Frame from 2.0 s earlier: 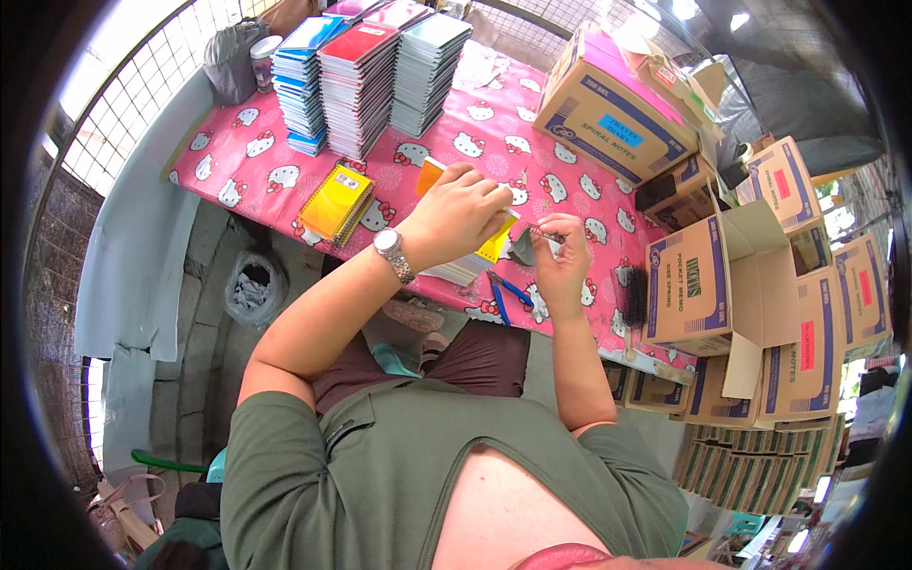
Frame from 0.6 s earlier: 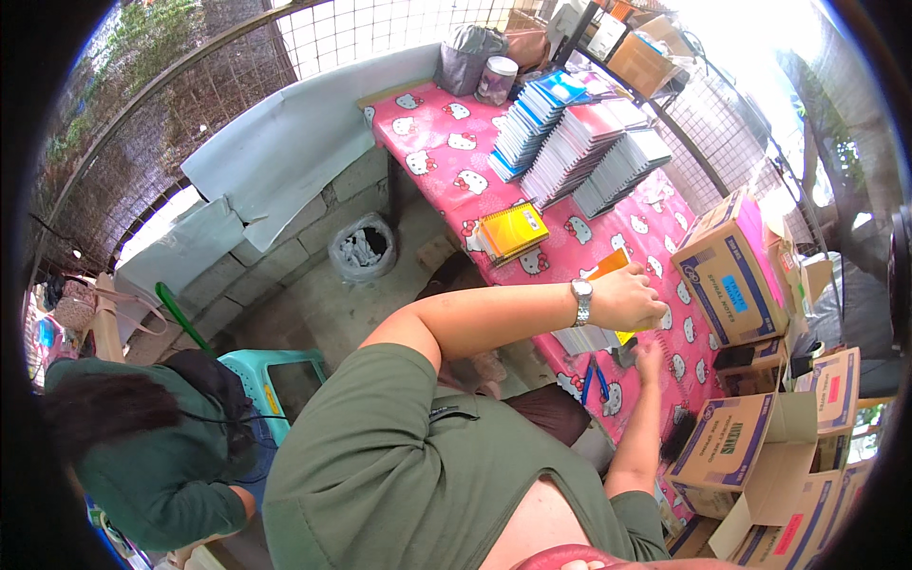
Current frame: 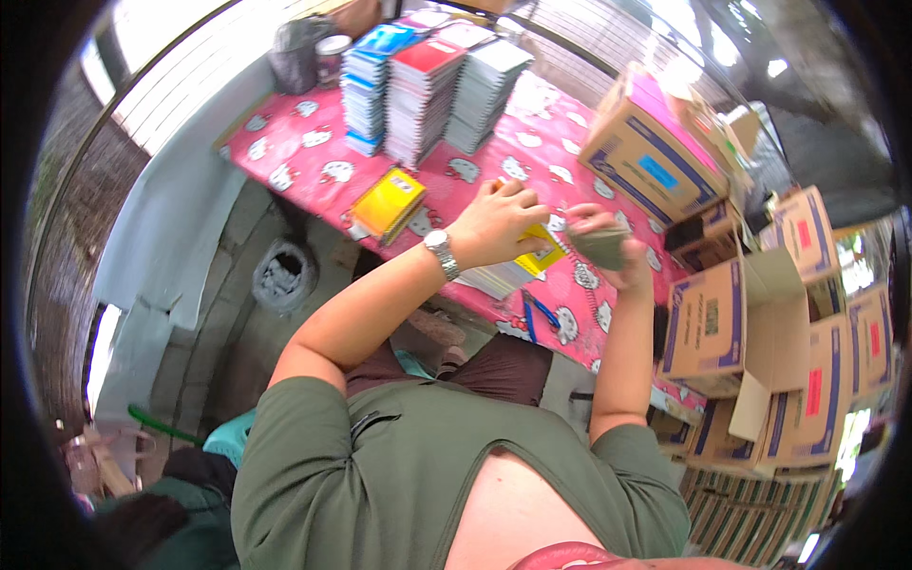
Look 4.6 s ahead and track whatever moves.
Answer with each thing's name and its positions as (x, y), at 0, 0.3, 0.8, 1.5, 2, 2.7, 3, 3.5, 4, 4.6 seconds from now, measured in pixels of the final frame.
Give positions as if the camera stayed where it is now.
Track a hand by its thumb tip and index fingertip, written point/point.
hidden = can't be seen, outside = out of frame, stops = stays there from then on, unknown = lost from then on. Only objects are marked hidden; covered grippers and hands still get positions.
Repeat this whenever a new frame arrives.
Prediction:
yellow notebook: (533, 242) (541, 250) (540, 249) (529, 243) (532, 217) (541, 222) (492, 174) (401, 199) (391, 198) (391, 198)
dark green pad: (600, 248) (580, 241) (597, 252) (553, 217) (562, 264) stops
blue-handled pliers: (533, 309) (533, 309) (533, 309) (533, 309) (527, 309) (521, 251) (560, 273) (533, 315) stops
black spiral coil: (569, 252) (562, 250) (558, 249) (541, 230) (547, 198) (541, 207) (498, 176) hidden hidden hidden
left hand: (538, 248)/(536, 220) (541, 257)/(543, 227) (540, 257)/(540, 223) (514, 221)/(514, 199) (512, 209)/(507, 198) (500, 221)/(509, 202) (462, 178)/(474, 163) (394, 195)/(404, 168) (495, 246)/(511, 221) (543, 239)/(546, 228)
right hand: (603, 232)/(575, 225) (589, 251)/(569, 242) (588, 245)/(561, 239) (544, 206)/(537, 205) (521, 320)/(548, 301) (512, 276)/(527, 237) (553, 285)/(561, 260) (616, 316)/(629, 312) (641, 303)/(643, 294) (573, 254)/(575, 238)

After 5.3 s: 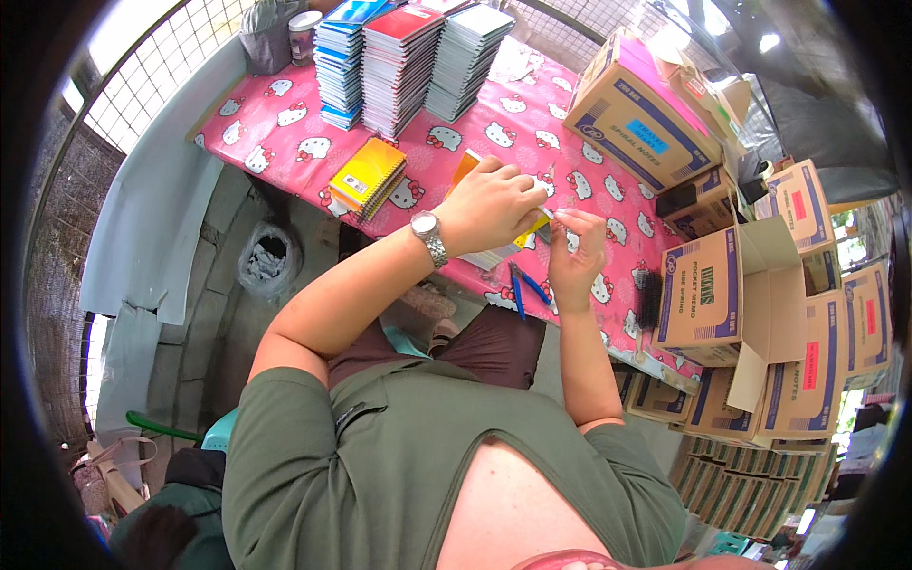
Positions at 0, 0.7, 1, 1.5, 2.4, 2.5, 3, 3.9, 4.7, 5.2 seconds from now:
yellow notebook: (499, 197) (496, 198) (495, 199) (494, 198) (502, 207) (505, 209) (510, 200) (502, 200) (506, 204) (518, 212)
dark green pad: (544, 232) (544, 232) (544, 232) (544, 232) (544, 232) (544, 232) (544, 232) hidden (597, 212) (581, 203)
black spiral coil: (561, 228) (560, 224) (567, 229) (567, 225) (564, 228) (563, 225) (574, 214) hidden (559, 216) (548, 214)
left hand: (533, 213)/(529, 203) (537, 216)/(543, 192) (531, 218)/(548, 184) (539, 218)/(546, 188) (519, 212)/(510, 181) (520, 211)/(513, 182) (532, 205)/(533, 188) (547, 224)/(546, 207) (541, 228)/(542, 196) (536, 223)/(533, 187)
right hand: (557, 221)/(558, 215) (554, 227)/(558, 209) (561, 227)/(564, 210) (556, 227)/(559, 210) (553, 227)/(552, 207) (553, 228)/(551, 206) (561, 219)/(566, 203) (539, 221)/(563, 219) (589, 227)/(585, 213) (599, 217)/(595, 207)

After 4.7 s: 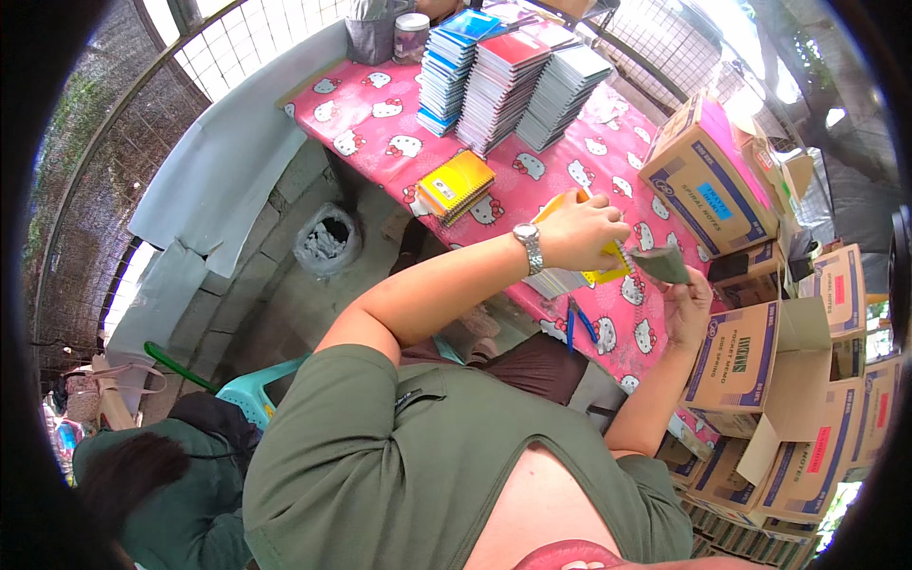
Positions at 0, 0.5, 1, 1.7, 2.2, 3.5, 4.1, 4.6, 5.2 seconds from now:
yellow notebook: (589, 239) (593, 250) (597, 254) (594, 253) (594, 231) (602, 222) (453, 179) stops
yellow notebook: hidden hidden hidden hidden (596, 240) (596, 240) (596, 240) (595, 232) (628, 229)
dark green pad: (661, 264) (649, 253) (635, 239) (622, 227) (621, 268) stops
blue-handled pliers: (576, 318) (576, 318) (576, 318) (576, 318) (562, 318) (580, 255) (590, 311) stops
black spiral coil: (627, 261) (618, 257) (614, 246) (608, 241) (610, 209) (610, 208) hidden hidden hidden
left hand: (609, 268)/(616, 240) (606, 263)/(609, 230) (590, 237)/(592, 220) (589, 233)/(589, 212) (581, 205)/(569, 198) (573, 215)/(575, 204) (427, 176)/(419, 165) (564, 275)/(577, 264) (616, 250)/(614, 236)
right hand: (651, 276)/(651, 263) (662, 269)/(660, 259) (649, 262)/(653, 248) (626, 252)/(626, 235) (558, 320)/(585, 308) (579, 257)/(580, 237) (632, 312)/(646, 312) (670, 360)/(676, 359) (636, 267)/(639, 252)

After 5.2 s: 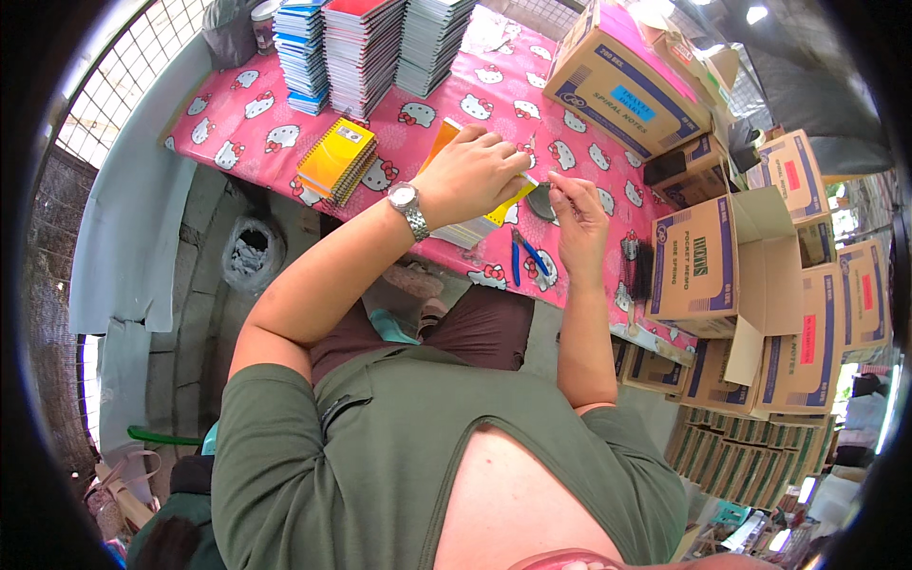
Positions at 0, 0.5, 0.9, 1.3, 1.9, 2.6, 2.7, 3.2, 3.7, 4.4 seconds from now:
yellow notebook: (482, 168) (461, 171) (446, 176) (425, 179) (413, 190) (458, 201) (464, 201) (479, 192) (482, 187) (497, 167)
dark green pad: (542, 202) (542, 202) (542, 202) (542, 202) (542, 202) (564, 174) (541, 181) (553, 164) (506, 153) (552, 205)
black spiral coil: (564, 197) (543, 197) (547, 205) (546, 190) (551, 176) (540, 201) (532, 189) (514, 181) (501, 173) (509, 148)
left hand: (522, 182)/(515, 166) (518, 187)/(511, 173) (519, 192)/(529, 171) (515, 190)/(519, 171) (515, 188)/(515, 163) (514, 204)/(508, 162) (516, 205)/(509, 162) (490, 179)/(484, 150) (476, 169)/(475, 146) (472, 158)/(468, 147)
right hand: (551, 194)/(552, 176) (537, 194)/(541, 181) (535, 205)/(549, 168) (564, 164)/(551, 158) (563, 160)/(561, 158) (569, 194)/(561, 179) (569, 196)/(561, 181) (573, 185)/(562, 168) (545, 172)/(534, 157) (514, 258)/(536, 236)

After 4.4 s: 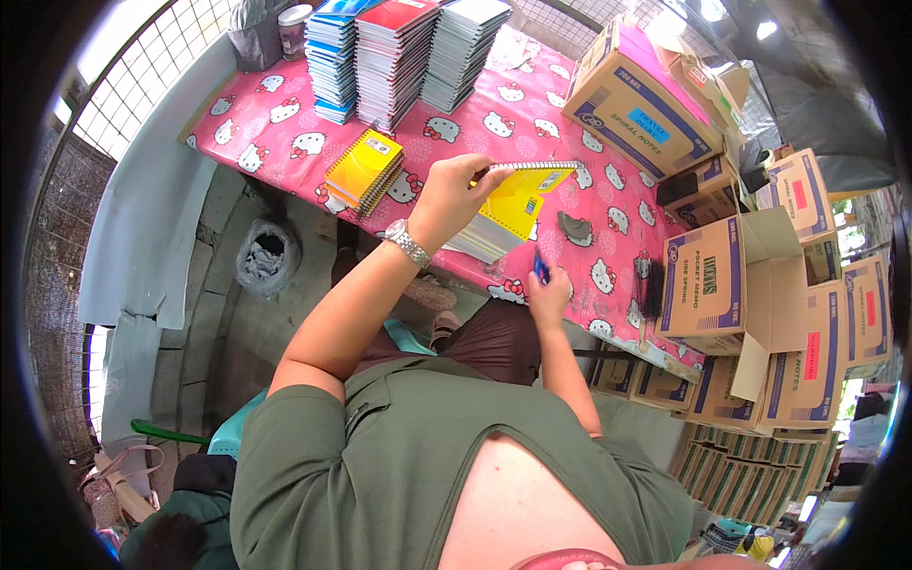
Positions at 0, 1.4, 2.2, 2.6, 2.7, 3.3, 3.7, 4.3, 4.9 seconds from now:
yellow notebook: (527, 187) (371, 169) (362, 165) stops
yellow notebook: (507, 218) (507, 218) (518, 186) (514, 188) (514, 187) (504, 188) (504, 189) (502, 200) (511, 212)
dark green pad: (574, 227) (574, 227) (574, 227) (574, 227) (574, 227) (574, 227) (574, 227) (572, 194) (571, 192)
black spiral coil: hidden hidden (590, 228) (564, 210) (570, 213) (571, 217) (566, 214) (544, 214) (536, 206)
left hand: (498, 175)/(494, 165) (386, 139)/(398, 114) (520, 198)/(527, 186) (534, 195)/(534, 184) (537, 197)/(535, 187) (537, 201)/(548, 184) (534, 209)/(545, 190) (518, 208)/(517, 183) (520, 216)/(521, 183)
right hand: (531, 272)/(552, 252) (573, 259)/(589, 246) (582, 221)/(584, 203) (562, 207)/(558, 194) (565, 210)/(558, 195) (567, 208)/(561, 190) (557, 218)/(563, 192) (569, 200)/(552, 182) (581, 204)/(549, 182)

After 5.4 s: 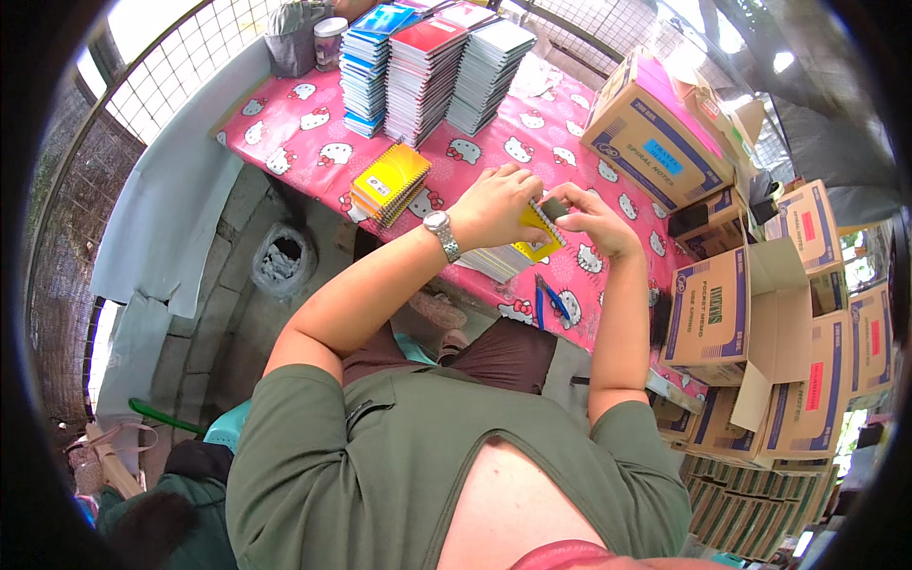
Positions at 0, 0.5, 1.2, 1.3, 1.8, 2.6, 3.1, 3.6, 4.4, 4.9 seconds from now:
yellow notebook: (530, 232) (528, 226) (533, 206) (538, 211) (542, 205) (390, 170) stops
yellow notebook: hidden hidden (519, 231) (519, 231) (519, 231) (519, 231) (519, 231) (540, 215) (544, 212) (520, 213)
dark green pad: (554, 209) (578, 195) (564, 252) stops
blue-handled pliers: (544, 296) (544, 296) (544, 296) (542, 300) (529, 217) (547, 300) stops
black spiral coil: (549, 225) (543, 212) (547, 186) (546, 189) (545, 187) hidden hidden hidden hidden hidden
black spiral coil: hidden hidden hidden hidden hidden hidden hidden (597, 261) (576, 250) (570, 239)
left hand: (537, 234)/(535, 198) (522, 209)/(523, 188) (516, 190)/(506, 182) (521, 185)/(511, 177) (507, 192)/(506, 184) (370, 167)/(365, 156) (506, 255)/(516, 241) (507, 254)/(518, 244) (546, 232)/(550, 218) (545, 239)/(552, 223)
right hand: (584, 219)/(555, 199) (591, 203)/(551, 188) (541, 286)/(570, 268) (533, 310)/(557, 291) (516, 249)/(543, 211) (550, 307)/(563, 288) (643, 316)/(648, 312) (584, 260)/(585, 241) (574, 251)/(571, 232) (582, 222)/(576, 215)

